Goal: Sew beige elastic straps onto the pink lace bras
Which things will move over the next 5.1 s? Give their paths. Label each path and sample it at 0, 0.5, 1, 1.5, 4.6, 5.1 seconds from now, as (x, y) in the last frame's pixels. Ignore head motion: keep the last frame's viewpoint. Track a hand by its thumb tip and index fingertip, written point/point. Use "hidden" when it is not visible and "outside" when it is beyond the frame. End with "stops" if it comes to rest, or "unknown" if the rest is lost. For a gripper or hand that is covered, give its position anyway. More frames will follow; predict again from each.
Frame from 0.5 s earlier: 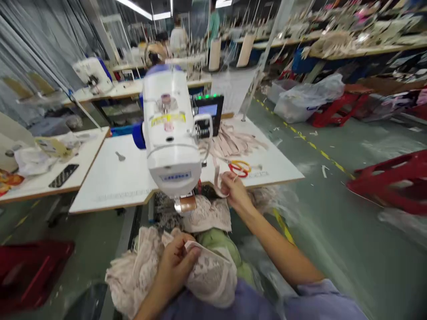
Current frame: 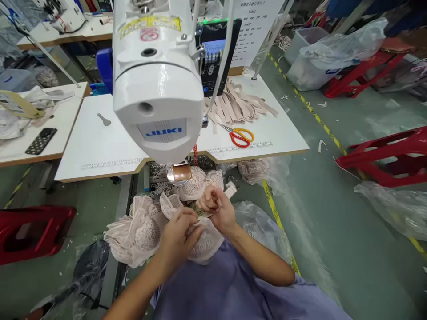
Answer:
pink lace bra: (202, 240) (194, 243) (195, 232) (200, 230) hidden (211, 226)
beige elastic strap: (215, 201) (216, 203) (204, 199) (202, 199) (210, 79) (207, 85)
left hand: (200, 226)/(197, 225) (201, 220)/(190, 230) (192, 212)/(190, 219) (192, 214)/(189, 218) unknown
right hand: (218, 185)/(211, 198) (230, 168)/(224, 179) (210, 192)/(208, 194) (195, 210)/(189, 211) (208, 89)/(204, 84) (205, 98)/(203, 98)

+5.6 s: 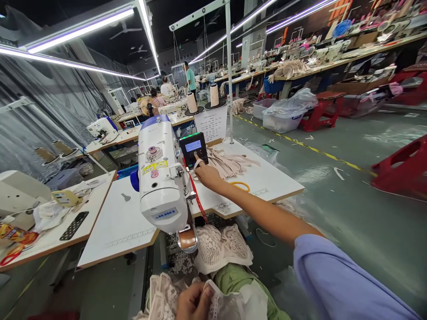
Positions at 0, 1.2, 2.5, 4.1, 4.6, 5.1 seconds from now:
pink lace bra: (235, 304) (218, 285) (200, 279) (197, 271) (198, 272) (202, 259)
beige elastic strap: (197, 164) (209, 252) (197, 244) hidden hidden hidden
left hand: (206, 285)/(211, 300) (205, 280)/(206, 287) (191, 254)/(198, 250) (189, 244)/(196, 251) (189, 246)/(194, 252) (182, 250)/(187, 247)
right hand: (197, 171)/(198, 174) (203, 256)/(200, 265) unknown

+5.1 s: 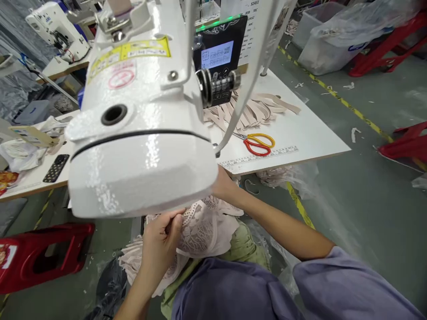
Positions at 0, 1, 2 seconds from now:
pink lace bra: (204, 227) (223, 254) (226, 264)
beige elastic strap: hidden (211, 214) (214, 230)
left hand: (178, 216)/(184, 211) (206, 237)/(206, 235) (208, 235)/(218, 260)

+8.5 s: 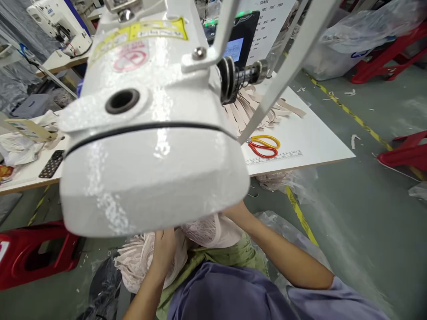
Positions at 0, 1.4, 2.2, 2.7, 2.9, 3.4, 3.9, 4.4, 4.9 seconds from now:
pink lace bra: (210, 230) (217, 252) (216, 254) (216, 265) (197, 258) (221, 264) (220, 265) (212, 234) (191, 235)
beige elastic strap: hidden (202, 205) (169, 247) (173, 290) (131, 252) (100, 246) (180, 242) (191, 242) (202, 242)
left hand: (172, 211)/(177, 205) (170, 225)/(178, 218) (167, 258)/(181, 293) outside (103, 254)/(116, 279) (64, 230)/(61, 237) (206, 256)/(203, 265) (213, 254)/(221, 253) (199, 240)/(203, 235)
right hand: (207, 183)/(199, 178) (208, 214)/(206, 207) (233, 249)/(227, 257) (230, 263)/(230, 274) (213, 262)/(215, 257) (252, 249)/(247, 245) (206, 249)/(201, 244) (218, 211)/(218, 215) (206, 241)/(208, 244)

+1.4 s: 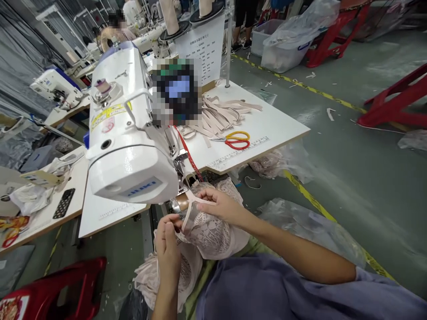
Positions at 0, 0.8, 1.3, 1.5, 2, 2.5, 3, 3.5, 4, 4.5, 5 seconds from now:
pink lace bra: (209, 235) (210, 237) (210, 244) (200, 249) (223, 250) (218, 248) (209, 226) (192, 231) (188, 239) (187, 235) (188, 236)
beige elastic strap: (191, 201) (167, 234) (176, 267) (140, 246) (118, 262) (183, 238) (192, 235) (200, 233) (209, 231) (206, 232) (211, 231)
left hand: (168, 221)/(176, 217) (167, 243)/(181, 266) (169, 288)/(188, 319) (120, 251)/(132, 266) (85, 253)/(84, 257) (205, 243)/(206, 253) (212, 241)/(221, 241) (198, 232)/(202, 229) (199, 241)/(201, 242) (196, 234)/(197, 227) (202, 240)/(205, 237)
right hand: (196, 205)/(195, 202) (222, 229)/(219, 237) (220, 239)/(221, 248) (213, 248)/(216, 244) (242, 228)/(241, 228) (204, 238)/(201, 236) (209, 204)/(210, 208) (204, 232)/(207, 235) (214, 230)/(216, 229) (202, 234)/(197, 235) (209, 236)/(208, 238)

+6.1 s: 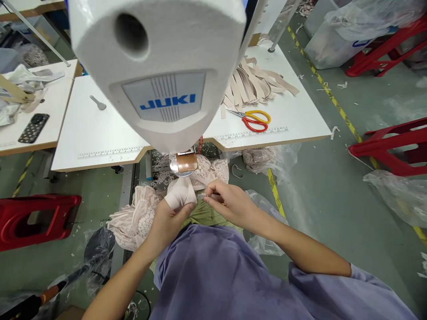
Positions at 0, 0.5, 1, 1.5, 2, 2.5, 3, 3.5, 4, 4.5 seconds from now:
pink lace bra: (180, 193) (185, 194) (186, 192) (180, 196) (162, 175) (163, 171) (165, 168) (161, 172) stops
beige elastic strap: (203, 196) (211, 199) (211, 203) (209, 195) (192, 162) (191, 163) (186, 157) (190, 155) (188, 153) (189, 161)
left hand: (194, 203)/(193, 209) (197, 206)/(196, 209) (200, 199)/(196, 202) (174, 196)/(179, 187) (180, 201)/(181, 176) (178, 191)/(183, 168) (183, 185)/(188, 165) (180, 181)/(185, 164) (178, 183)/(182, 164) (181, 186)/(185, 165)
right hand: (207, 199)/(209, 197) (204, 204)/(203, 200) (202, 203)/(201, 203) (203, 195)/(201, 195) (194, 162)/(198, 167) (192, 164)/(187, 161) (197, 159)/(192, 161) (220, 22)/outside (234, 28)/(243, 24) (188, 160)/(193, 149)

